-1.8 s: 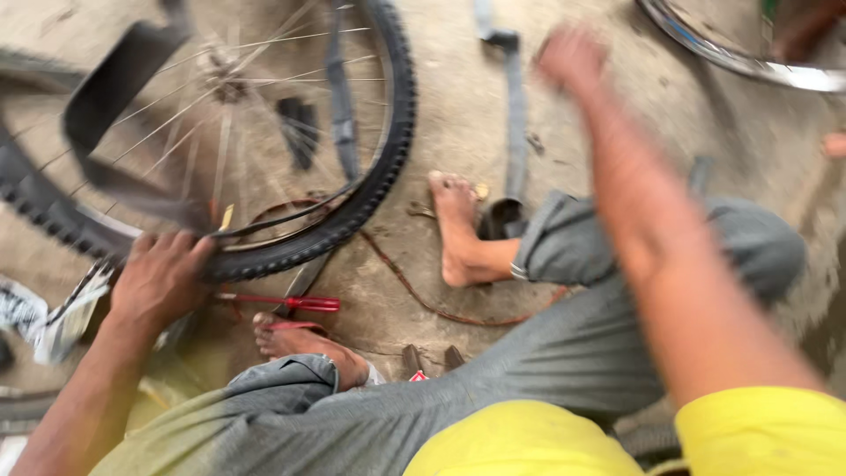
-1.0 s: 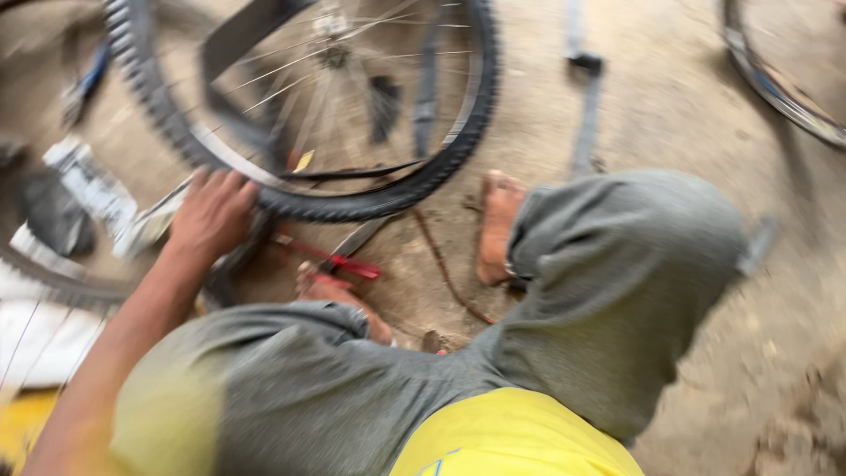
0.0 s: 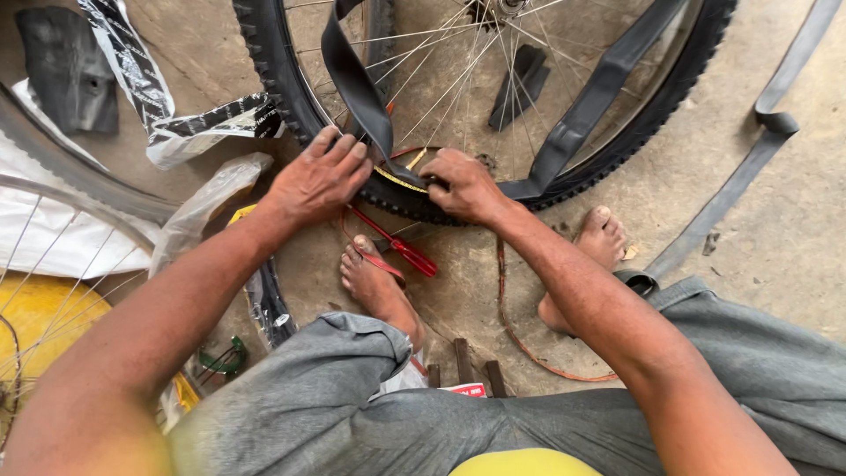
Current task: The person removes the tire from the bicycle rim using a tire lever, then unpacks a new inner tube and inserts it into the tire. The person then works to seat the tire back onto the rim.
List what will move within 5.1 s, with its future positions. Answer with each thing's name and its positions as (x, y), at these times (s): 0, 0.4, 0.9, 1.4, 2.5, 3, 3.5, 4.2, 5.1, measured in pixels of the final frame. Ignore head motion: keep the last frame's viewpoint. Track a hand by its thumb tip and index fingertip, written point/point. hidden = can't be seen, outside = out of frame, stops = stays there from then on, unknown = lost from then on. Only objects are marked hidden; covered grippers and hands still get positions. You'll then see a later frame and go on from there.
bicycle wheel with black knobby tire: (482, 66) (489, 68) (477, 86) (492, 98) (486, 102) (491, 103) (490, 96) (483, 101) (477, 112)
black inner tube: (582, 116) (584, 116) (584, 123) (597, 129) (587, 145) (586, 143) (590, 135) (582, 145) (573, 159)
left hand: (356, 183)/(373, 157) (358, 183)/(367, 165) (346, 166)/(364, 158) (363, 199)/(375, 192) (395, 222)/(393, 220) (392, 223)/(393, 218) (395, 217)/(397, 210) (396, 221)/(395, 214) (396, 239)/(400, 206)
right hand: (435, 185)/(427, 170) (427, 185)/(421, 177) (417, 197)/(405, 186) (435, 215)/(416, 214) (420, 213)/(422, 217) (410, 204)/(411, 205) (407, 196)/(411, 201) (398, 198)/(417, 195) (431, 226)/(420, 206)

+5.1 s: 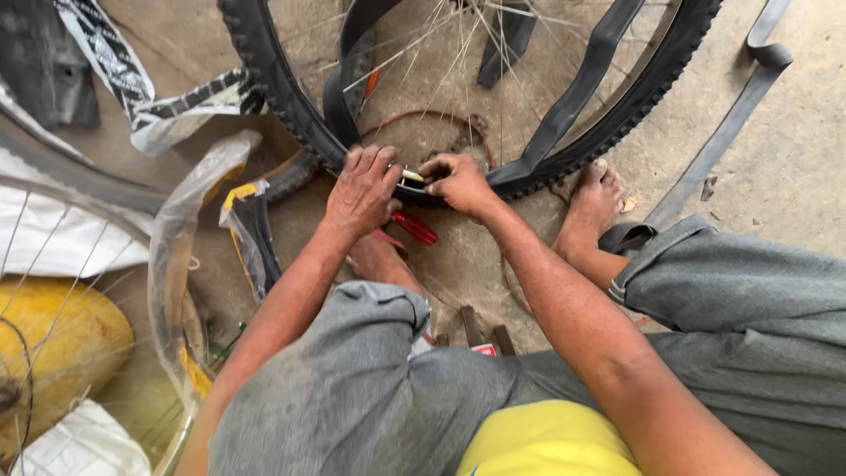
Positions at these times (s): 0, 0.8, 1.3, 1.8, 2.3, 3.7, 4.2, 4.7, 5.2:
bicycle wheel with black knobby tire: (465, 66) (460, 56) (467, 49) (469, 51) (470, 46) outside outside outside outside
black inner tube: (566, 108) (573, 93) (582, 80) (585, 79) (586, 79) (597, 55) (600, 55) (594, 59) (593, 52)
left hand: (395, 205)/(395, 171) (396, 205)/(397, 158) (394, 200)/(401, 154) (394, 203)/(401, 158) (391, 201)/(397, 159) (285, 83)/(347, 81) (360, 81)/(314, 80) (362, 101)/(322, 86) (306, 68)/(349, 78)
right hand: (429, 189)/(416, 170) (464, 152)/(444, 136) (483, 148)/(470, 140) (486, 140)/(471, 136) (453, 143)/(439, 131) (416, 105)/(411, 95) (343, 52)/(350, 65) (321, 43)/(322, 63) (389, 111)/(392, 75)

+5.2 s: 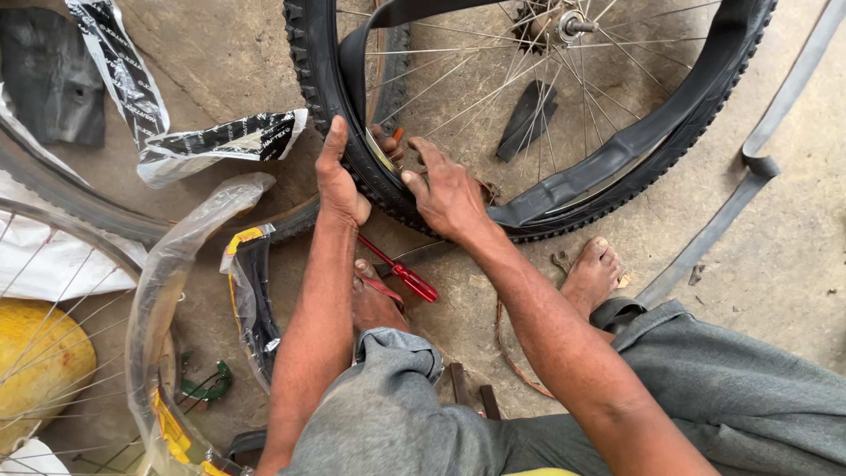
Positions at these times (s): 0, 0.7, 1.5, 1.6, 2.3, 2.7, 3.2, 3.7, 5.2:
bicycle wheel with black knobby tire: (531, 82) (533, 74) (531, 77) (530, 78) (538, 70) (531, 82) (528, 87) (534, 79) (509, 102)
black inner tube: (615, 152) (616, 154) (610, 159) (609, 161) (616, 163) (617, 170) (619, 170) (618, 167) (606, 169)
left hand: (337, 127)/(375, 136) (328, 120)/(372, 132) (320, 129)/(368, 137) (322, 129)/(368, 136) (325, 121)/(362, 114) (332, 124)/(386, 130) (343, 120)/(388, 121) (353, 142)/(355, 137) (409, 178)/(422, 160)
right hand: (410, 172)/(416, 138) (408, 172)/(402, 162) (410, 177)/(406, 173) (412, 177)/(405, 169) (406, 172)/(404, 157) (396, 220)/(434, 166) (422, 200)/(442, 182) (412, 227)/(439, 182) (434, 182)/(432, 167)

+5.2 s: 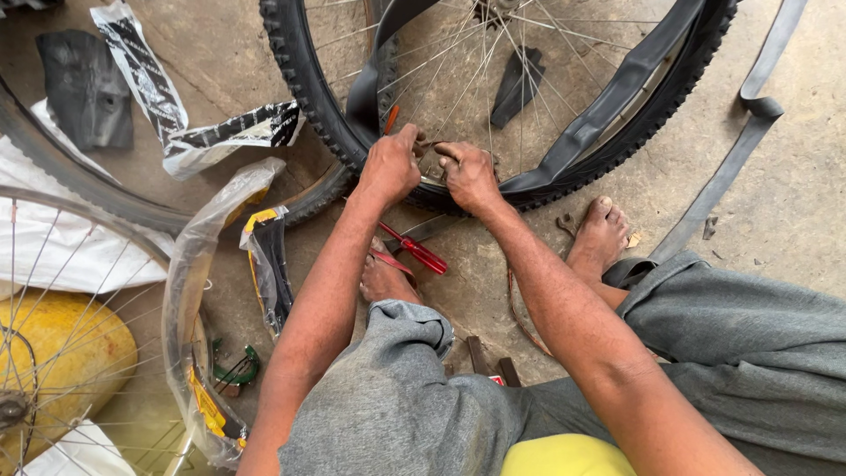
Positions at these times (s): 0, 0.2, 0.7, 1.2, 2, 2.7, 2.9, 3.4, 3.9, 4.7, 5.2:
left hand: (408, 151)/(420, 133) (410, 148)/(422, 133) (415, 147)/(422, 130) (415, 146)/(424, 132) (415, 150)/(424, 131) (419, 169)/(426, 146) (412, 164)/(425, 143) (408, 151)/(424, 134) stops
right hand: (433, 152)/(430, 138) (435, 155)/(437, 150) (420, 164)/(424, 158) (421, 167)/(415, 165) (416, 170)/(420, 166) (425, 172)/(420, 167) (429, 175)/(424, 175) (417, 170)/(414, 165) (412, 160)/(419, 156) (425, 156)/(424, 143) (412, 164)/(419, 161)

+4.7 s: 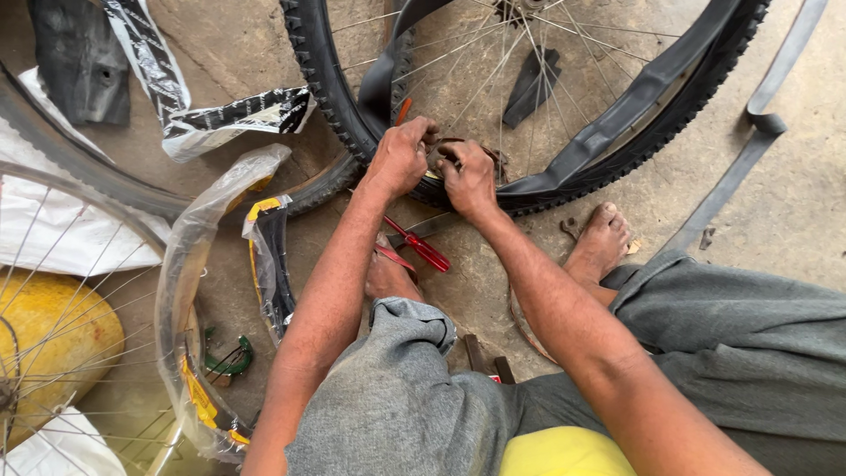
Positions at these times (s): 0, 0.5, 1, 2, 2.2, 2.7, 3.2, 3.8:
bicycle wheel with black knobby tire: (522, 69) (522, 69) (523, 70) (507, 60) (482, 80) (485, 93) (501, 86) (519, 78)
black inner tube: (616, 119) (614, 117) (616, 118) (615, 117) (604, 133) (600, 145) (616, 134) (611, 134)
left hand: (419, 140)/(434, 124) (418, 142)/(434, 126) (418, 142)/(434, 127) (390, 153)/(377, 134) (345, 159)/(311, 147) (86, 361)/(91, 312) (336, 138)/(352, 127) (329, 113)/(364, 118)
right hand: (435, 152)/(435, 138) (421, 158)/(428, 156) (415, 162)/(421, 155) (420, 162)/(423, 157) (397, 186)/(397, 171) (380, 181)/(375, 183) (409, 154)/(400, 166) (399, 156)/(402, 155)

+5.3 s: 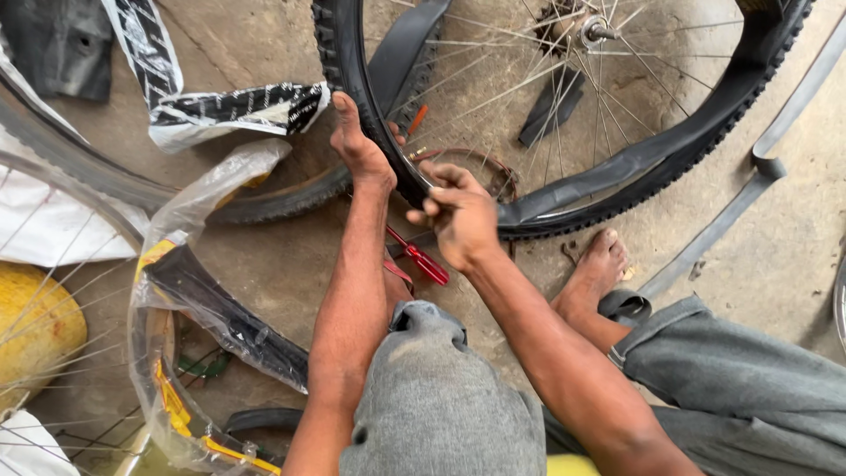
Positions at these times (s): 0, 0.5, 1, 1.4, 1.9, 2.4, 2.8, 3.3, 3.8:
bicycle wheel with black knobby tire: (562, 79) (563, 83) (560, 93) (566, 85) (561, 90) (542, 89) (516, 96) (516, 77) (528, 90)
black inner tube: (634, 159) (632, 162) (629, 162) (636, 160) (629, 166) (643, 163) (633, 167) (670, 139) (667, 138)
left hand: (337, 98)/(375, 109) (335, 97)/(373, 108) (333, 88)/(375, 102) (335, 85)/(378, 102) (338, 91)/(378, 104) (431, 208)/(430, 167) (373, 190)/(413, 158) (401, 201)/(428, 161) (399, 186)/(412, 159)
right hand: (434, 184)/(430, 164) (422, 181)/(417, 165) (418, 141)/(416, 139) (412, 142)/(410, 147) (408, 136)/(417, 148) (475, 225)/(475, 194) (489, 225)/(484, 207) (506, 205)/(473, 192) (469, 222)/(486, 224)

